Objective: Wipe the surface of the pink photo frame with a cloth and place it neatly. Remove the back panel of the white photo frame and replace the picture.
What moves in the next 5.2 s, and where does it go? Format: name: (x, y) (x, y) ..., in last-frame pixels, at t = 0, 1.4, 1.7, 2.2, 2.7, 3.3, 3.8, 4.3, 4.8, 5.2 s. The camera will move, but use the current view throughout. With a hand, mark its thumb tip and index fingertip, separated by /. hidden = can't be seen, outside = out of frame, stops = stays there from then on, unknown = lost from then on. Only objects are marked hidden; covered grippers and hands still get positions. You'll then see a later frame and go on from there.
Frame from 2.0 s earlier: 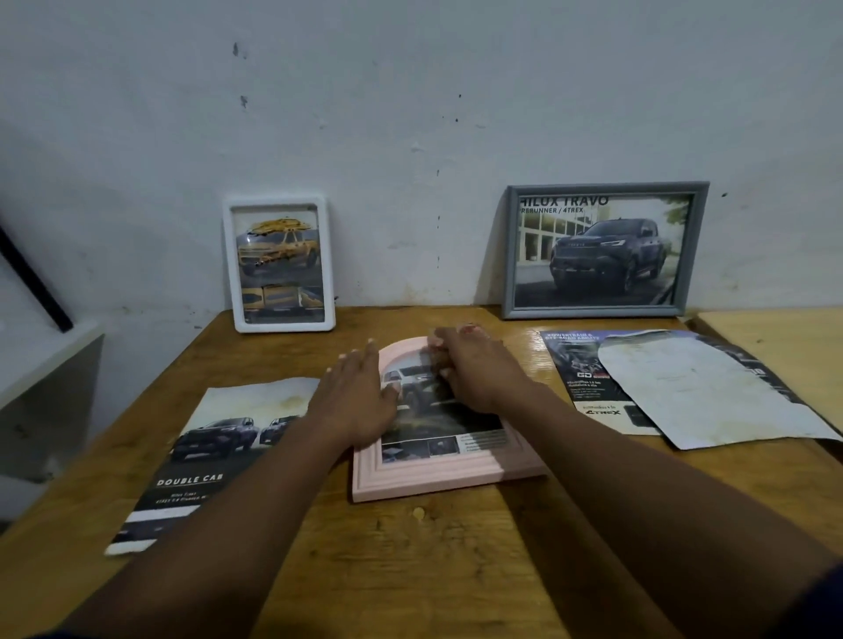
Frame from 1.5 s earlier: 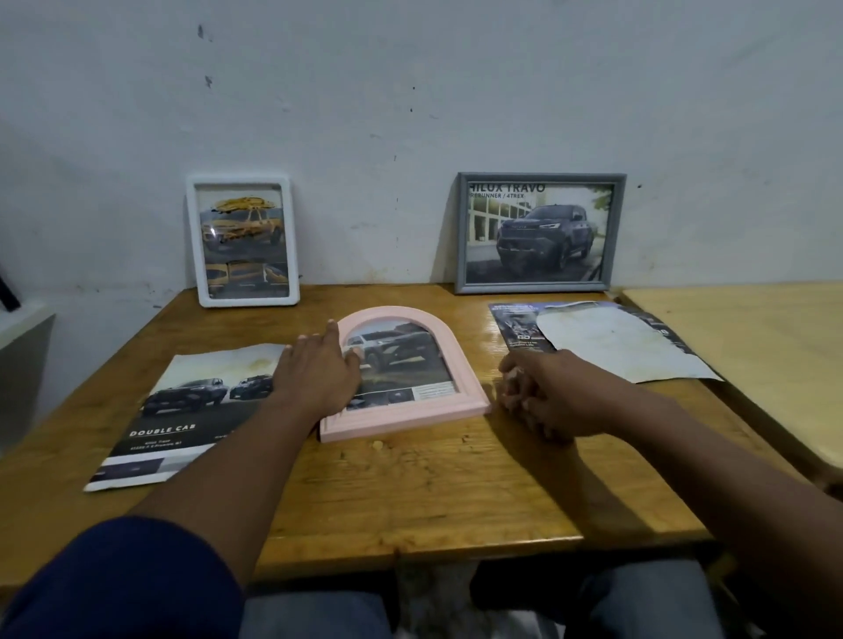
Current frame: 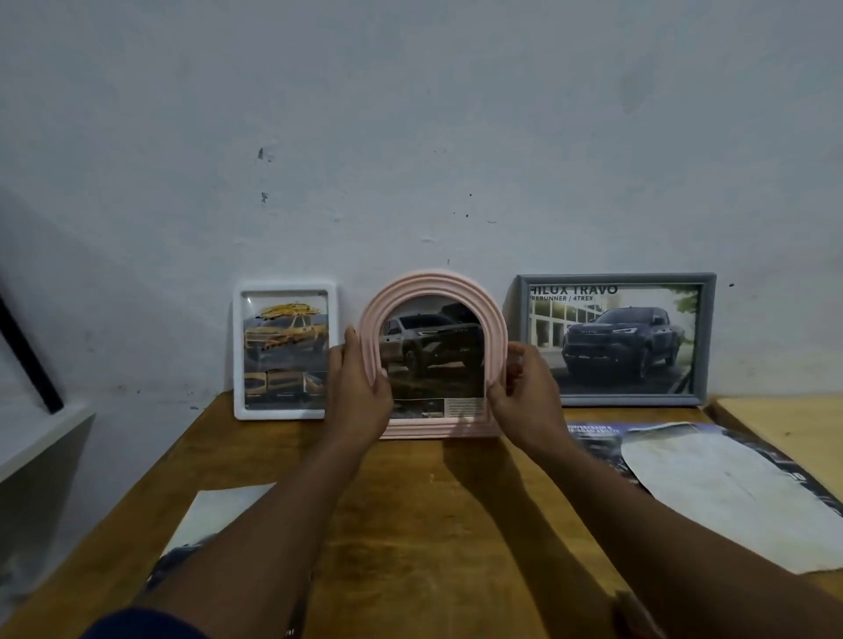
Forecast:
white photo frame: (285, 349) (283, 350) (284, 348) (455, 440) (496, 530) (468, 555) (472, 552) (467, 572) (458, 588) (455, 606)
brown back panel: hidden hidden hidden hidden (511, 562) (469, 563) (472, 558) (468, 568) (450, 509) (453, 505)
yellow truck picture with Safety page on reverse: (285, 349) (286, 351) (288, 349) (455, 430) hidden hidden hidden hidden hidden hidden
left hand: (383, 372)/(350, 322) (255, 371)/(226, 356) (255, 363)/(232, 344) (412, 440)/(405, 424) (408, 385)/(428, 416) (418, 467)/(392, 481) (432, 473)/(404, 433) (431, 469)/(403, 429) (409, 448)/(381, 418) (399, 439)/(375, 407)
right hand: (487, 383)/(503, 345) (327, 360)/(338, 348) (337, 353)/(340, 335) (481, 377)/(490, 385) (459, 419)/(471, 436) (487, 470)/(493, 443) (464, 452)/(491, 427) (466, 434)/(490, 413) (477, 427)/(473, 410) (498, 423)/(491, 393)

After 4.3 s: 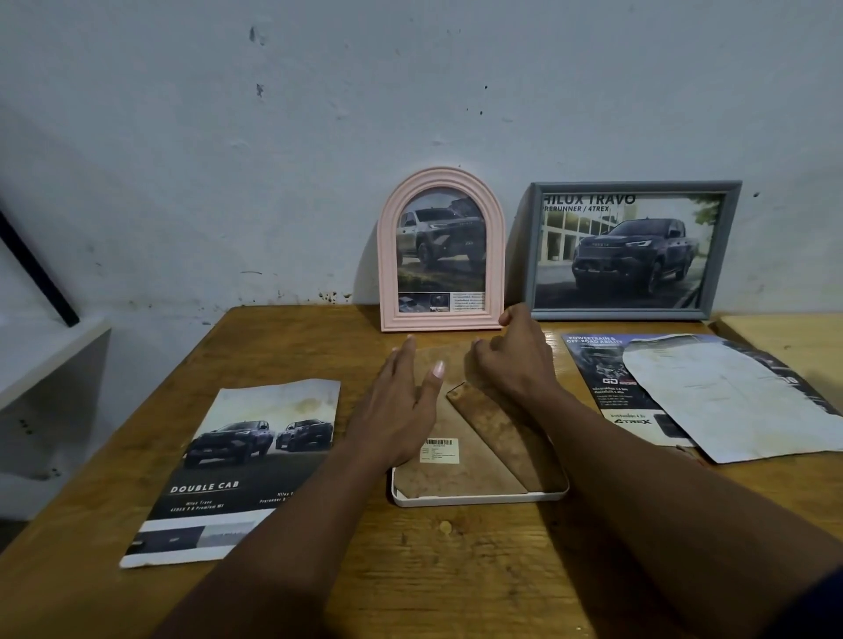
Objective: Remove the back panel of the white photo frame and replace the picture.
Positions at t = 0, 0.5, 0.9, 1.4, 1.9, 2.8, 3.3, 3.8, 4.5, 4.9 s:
white photo frame: (477, 441) (468, 454) (468, 466) (472, 425) (472, 425) (441, 418) (439, 411) stops
brown back panel: (477, 441) (461, 392) (462, 383) (615, 390) (598, 417) (589, 412) stops
yellow truck picture with Safety page on reverse: hidden hidden hidden (441, 401) (441, 401) (437, 407) (558, 357) (764, 403) (727, 406) (727, 406)
Double Cab truck picture: (241, 465) (241, 465) (241, 465) (241, 465) (241, 465) (241, 465) (241, 465) (241, 465) (241, 465) (275, 457)
left hand: (441, 366)/(413, 335) (419, 349)/(391, 325) (411, 339)/(385, 313) (544, 390)/(519, 327) (541, 398)/(533, 346) (397, 371)/(378, 345) (503, 350)/(484, 299) (704, 414)/(667, 388) (475, 352)/(460, 323) (223, 429)/(219, 399)
right hand: (474, 340)/(498, 321) (485, 331)/(482, 317) (507, 325)/(500, 298) (645, 346)/(644, 330) (577, 358)/(577, 339) (447, 356)/(452, 306) (557, 298)/(587, 238) (743, 365)/(740, 338) (513, 347)/(512, 313) (276, 444)/(303, 373)

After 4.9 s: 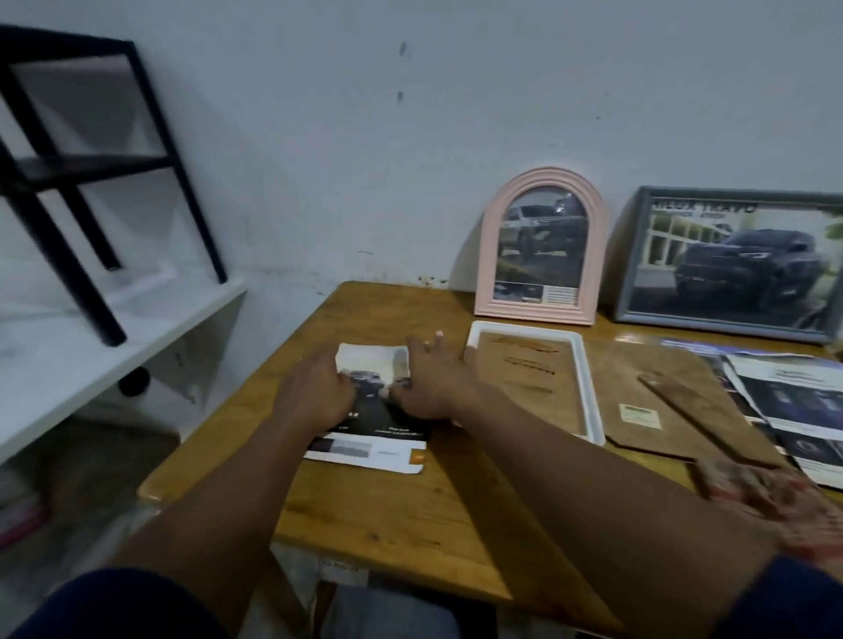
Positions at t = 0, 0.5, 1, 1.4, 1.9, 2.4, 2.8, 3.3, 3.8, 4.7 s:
brown back panel: (669, 401) (669, 401) (669, 401) (669, 401) (669, 401) (663, 397) (583, 365) (527, 380) stops
Double Cab truck picture: (371, 408) (399, 364) (517, 381) (508, 383) (515, 382) (514, 380) (486, 385) hidden hidden hidden
left hand: (343, 372)/(340, 349) (370, 356)/(357, 321) (480, 362)/(473, 335) (481, 363)/(476, 356) (493, 362)/(487, 332) (503, 364)/(491, 334) (484, 335)/(483, 320) (481, 362)/(477, 334) (494, 359)/(485, 337) (497, 361)/(492, 335)
right hand: (385, 389)/(408, 337) (403, 345)/(406, 291) (534, 361)/(546, 329) (529, 367)/(532, 353) (573, 349)/(585, 317) (657, 382)/(660, 374) (579, 354)/(578, 341) (522, 361)/(531, 343) (528, 356)/(539, 346) (537, 352)/(547, 345)

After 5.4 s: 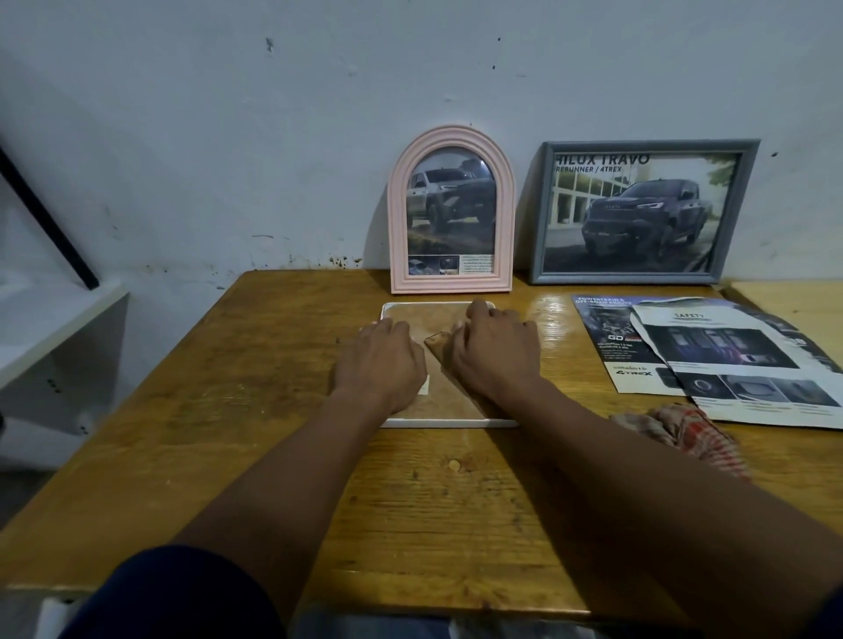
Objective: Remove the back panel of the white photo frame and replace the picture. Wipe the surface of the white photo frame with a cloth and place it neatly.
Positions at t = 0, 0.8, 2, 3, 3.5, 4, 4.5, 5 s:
red checked cloth: (690, 439) (690, 439) (712, 526) (436, 328) (415, 328) (437, 330) (471, 320) (435, 333)
white photo frame: (445, 365) (497, 324) (468, 371) (458, 378) stops
brown back panel: (444, 365) (489, 329) hidden hidden hidden hidden hidden hidden
Double Cab truck picture: hidden hidden (476, 370) (457, 382) (451, 390) (450, 382) (425, 380) (442, 393)
left hand: (415, 336)/(405, 327) (459, 220)/(472, 254) (467, 364)/(434, 324) (399, 337)/(384, 308) (397, 335)/(386, 307) (401, 336)/(386, 309) stops
right hand: (458, 321)/(471, 317) (533, 175)/(517, 180) (589, 402)/(585, 372) (433, 335)/(414, 307) (414, 335)/(398, 321) (437, 343)/(427, 311) (424, 361)/(448, 323) (440, 365)/(411, 339)

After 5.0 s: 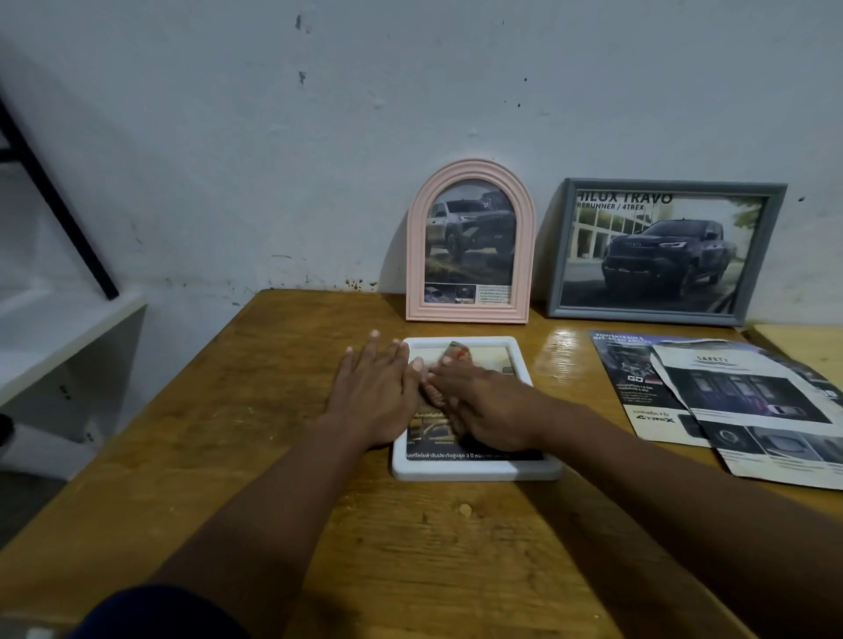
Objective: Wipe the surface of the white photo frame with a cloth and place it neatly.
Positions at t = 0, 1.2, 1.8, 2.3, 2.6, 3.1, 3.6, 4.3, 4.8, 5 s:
red checked cloth: (452, 369) (473, 429) (507, 456) (488, 348) (518, 370) (509, 446) (464, 476) (409, 376) (462, 342) (487, 348)
Double Cab truck picture: (454, 428) (472, 398) (468, 404) (474, 413) (472, 411) (472, 404) (490, 408) (464, 412) (463, 415) (466, 421)
left hand: (417, 361)/(406, 338) (417, 360)/(405, 341) (424, 364)/(409, 341) (441, 377)/(411, 345) (446, 379)/(410, 345) (443, 376)/(411, 345) (478, 382)/(448, 328) (423, 381)/(401, 354) (485, 340)/(463, 317) (504, 334)/(487, 308)
right hand: (454, 401)/(425, 371) (424, 480)/(434, 441) (526, 462)/(496, 451) (495, 361)/(485, 340) (508, 396)/(507, 356) (479, 494)/(469, 435) (532, 382)/(520, 369) (505, 409)/(507, 391) (510, 409)/(512, 366) (509, 403)/(507, 371)

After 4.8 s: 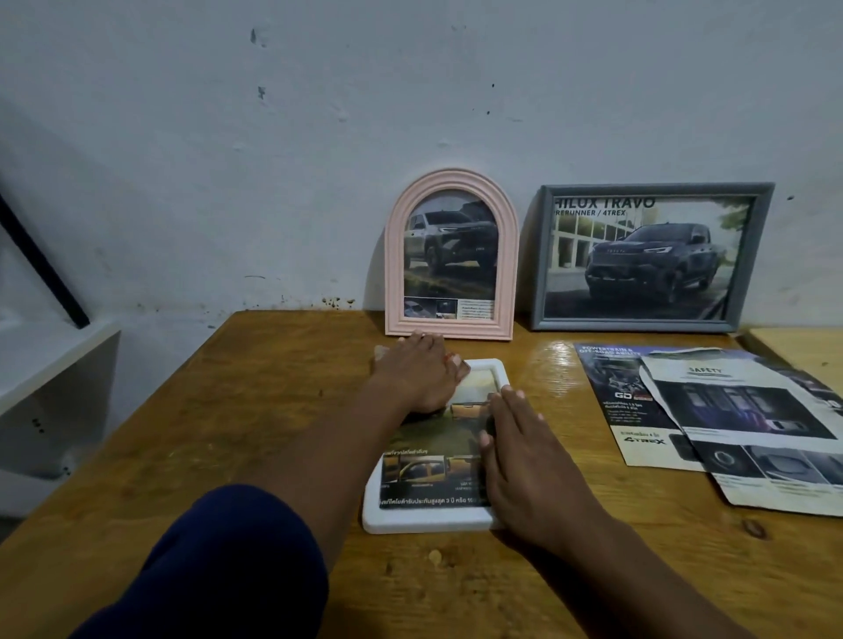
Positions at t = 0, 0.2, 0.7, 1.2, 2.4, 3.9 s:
red checked cloth: (441, 361) (467, 367) (428, 364) (528, 430) (635, 554) hidden
white photo frame: (437, 445) (441, 447) (461, 447) (456, 438) (453, 443) (303, 264)
Double Cab truck picture: (437, 445) (441, 451) (458, 454) (456, 436) (451, 441) (303, 264)
left hand: (464, 359)/(442, 334) (483, 352)/(467, 325) (402, 390)/(385, 356) (407, 386)/(388, 358) (394, 433)/(385, 412) (285, 297)/(241, 253)
right hand: (486, 438)/(490, 388) (485, 431)/(485, 394) (436, 383)/(428, 349) (543, 444)/(529, 435) (496, 426)/(516, 408) (332, 302)/(349, 256)

